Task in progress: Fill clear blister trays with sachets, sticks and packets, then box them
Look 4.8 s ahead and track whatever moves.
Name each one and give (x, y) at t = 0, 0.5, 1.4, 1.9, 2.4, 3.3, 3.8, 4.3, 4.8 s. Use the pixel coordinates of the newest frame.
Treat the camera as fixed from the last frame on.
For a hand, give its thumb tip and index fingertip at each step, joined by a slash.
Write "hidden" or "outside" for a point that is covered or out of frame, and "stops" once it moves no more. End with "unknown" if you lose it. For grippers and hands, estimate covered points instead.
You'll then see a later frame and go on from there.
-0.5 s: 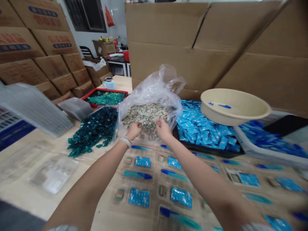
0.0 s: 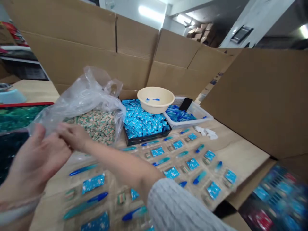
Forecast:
filled blister tray with blue sachet: (89, 218) (89, 218) (112, 209) (123, 205) (130, 214) hidden hidden hidden hidden
filled blister tray with blue sachet: (89, 182) (89, 182) (106, 175) (116, 171) (119, 180) hidden hidden hidden hidden
filled blister tray with blue sachet: hidden hidden (144, 189) (153, 189) (163, 188) hidden hidden hidden hidden
right hand: (63, 125)/(63, 131) (57, 131)/(56, 130) outside/(137, 205) unknown

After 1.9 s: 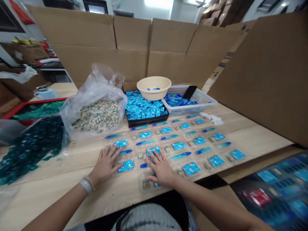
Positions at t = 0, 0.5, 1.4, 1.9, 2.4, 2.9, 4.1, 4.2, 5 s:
small stack of clear blister trays: outside outside (22, 222) (37, 208) (42, 207) (39, 201) (67, 193) stops
plastic bag of dark teal pieces: (33, 146) (33, 146) (33, 146) (33, 146) (33, 146) (33, 146) (36, 142) (36, 139) (47, 130)
filled blister tray with blue sachet: (144, 154) (151, 153) hidden hidden hidden hidden hidden hidden hidden
filled blister tray with blue sachet: (152, 182) (162, 181) hidden hidden hidden hidden hidden hidden hidden
left hand: (122, 164)/(122, 149) (124, 161)/(121, 148) outside/(23, 214) outside/(25, 212) outside/(25, 213) outside/(1, 216) (30, 175)/(24, 158) (35, 170)/(29, 153) (49, 149)/(36, 137)

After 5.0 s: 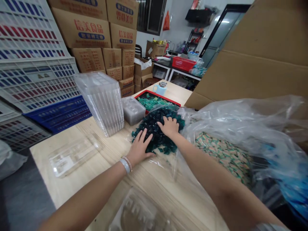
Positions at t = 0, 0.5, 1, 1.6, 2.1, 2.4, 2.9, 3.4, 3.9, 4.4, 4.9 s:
small stack of clear blister trays: (140, 213) (140, 213) (135, 209) (124, 195) (127, 191) (128, 192) (124, 178) (106, 194) (109, 193) (90, 185) outside
single clear blister tray: hidden hidden hidden hidden hidden hidden hidden outside outside (127, 208) outside
left hand: (156, 155)/(153, 134) (164, 146)/(161, 128) outside/(133, 226) outside outside outside (123, 206)/(122, 205) (110, 229)/(109, 230) (108, 227)/(109, 224) outside outside
right hand: (160, 121)/(164, 117) (165, 140)/(163, 134) outside outside outside outside (132, 223)/(134, 220) outside outside/(113, 224) (111, 211)/(111, 209) unknown

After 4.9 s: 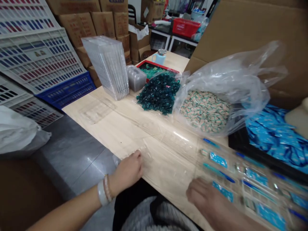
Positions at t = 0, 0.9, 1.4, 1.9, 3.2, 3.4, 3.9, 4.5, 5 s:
small stack of clear blister trays: (132, 157) (134, 134) (93, 118) (89, 108) (130, 117) (130, 129) (127, 135) (100, 129) (81, 129)
single clear blister tray: (174, 176) (176, 166) stops
single clear blister tray: hidden hidden hidden hidden hidden hidden hidden (127, 108) (123, 115)
left hand: (141, 165)/(143, 165) (143, 136)/(146, 131) (104, 115)/(103, 115) (95, 108)/(96, 109) (140, 117)/(142, 114) (143, 133)/(143, 119) (139, 139)/(139, 121) (104, 130)/(110, 120) (74, 125)/(91, 120)
right hand: (188, 190)/(188, 198) (170, 162)/(169, 148) (158, 135)/(161, 141) (132, 100)/(130, 99) (135, 116)/(137, 121) (130, 120)/(134, 123) (128, 126)/(131, 130) (125, 109)/(127, 112) (113, 124)/(113, 120)

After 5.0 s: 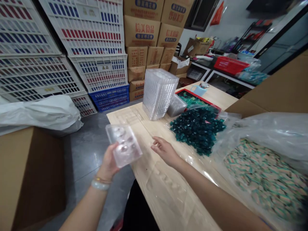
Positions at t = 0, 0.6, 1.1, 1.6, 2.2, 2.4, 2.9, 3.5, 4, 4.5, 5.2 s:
small stack of clear blister trays: (124, 144) (147, 150) (140, 150) (146, 151) stops
single clear blister tray: (156, 138) (176, 156) stops
handful of dark teal pieces: hidden hidden hidden hidden (207, 148) (213, 151) (215, 148) (223, 153) (220, 174) (248, 210) (263, 211)
left hand: (121, 140)/(133, 137) (143, 151)/(144, 153) (147, 158)/(147, 154) (208, 153)/(203, 150) (202, 145)/(202, 143) (211, 147)/(212, 147) (211, 145)/(213, 144) (222, 150)/(216, 152) (214, 161)/(209, 169) (245, 226)/(237, 229) (257, 206)/(256, 212)
right hand: (149, 148)/(149, 142) (190, 98)/(188, 97) (225, 131)/(225, 139) (230, 180)/(221, 175) (214, 153)/(211, 150) (216, 153)/(214, 150) (220, 151)/(218, 150) (221, 153)/(217, 150) (226, 179)/(220, 172) (245, 211)/(239, 207) (263, 216)/(250, 205)

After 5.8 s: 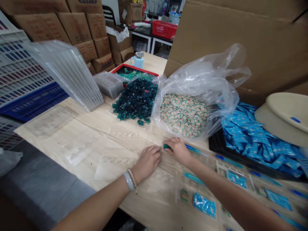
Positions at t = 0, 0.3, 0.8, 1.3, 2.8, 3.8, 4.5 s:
handful of dark teal pieces: hidden (141, 122) (141, 123) (154, 139) (158, 145) (155, 149) (155, 150)
left hand: (160, 160)/(164, 156) (141, 125)/(142, 123) (142, 124)/(144, 121) (148, 139)/(151, 140) (155, 146)/(156, 145) (155, 152)/(159, 149) (153, 150)/(158, 149)
right hand: (167, 149)/(165, 144) (151, 128)/(148, 126) (146, 124)/(143, 121) (155, 139)/(150, 136) (159, 146)/(155, 143) (158, 152)/(158, 146) (157, 151)/(157, 146)

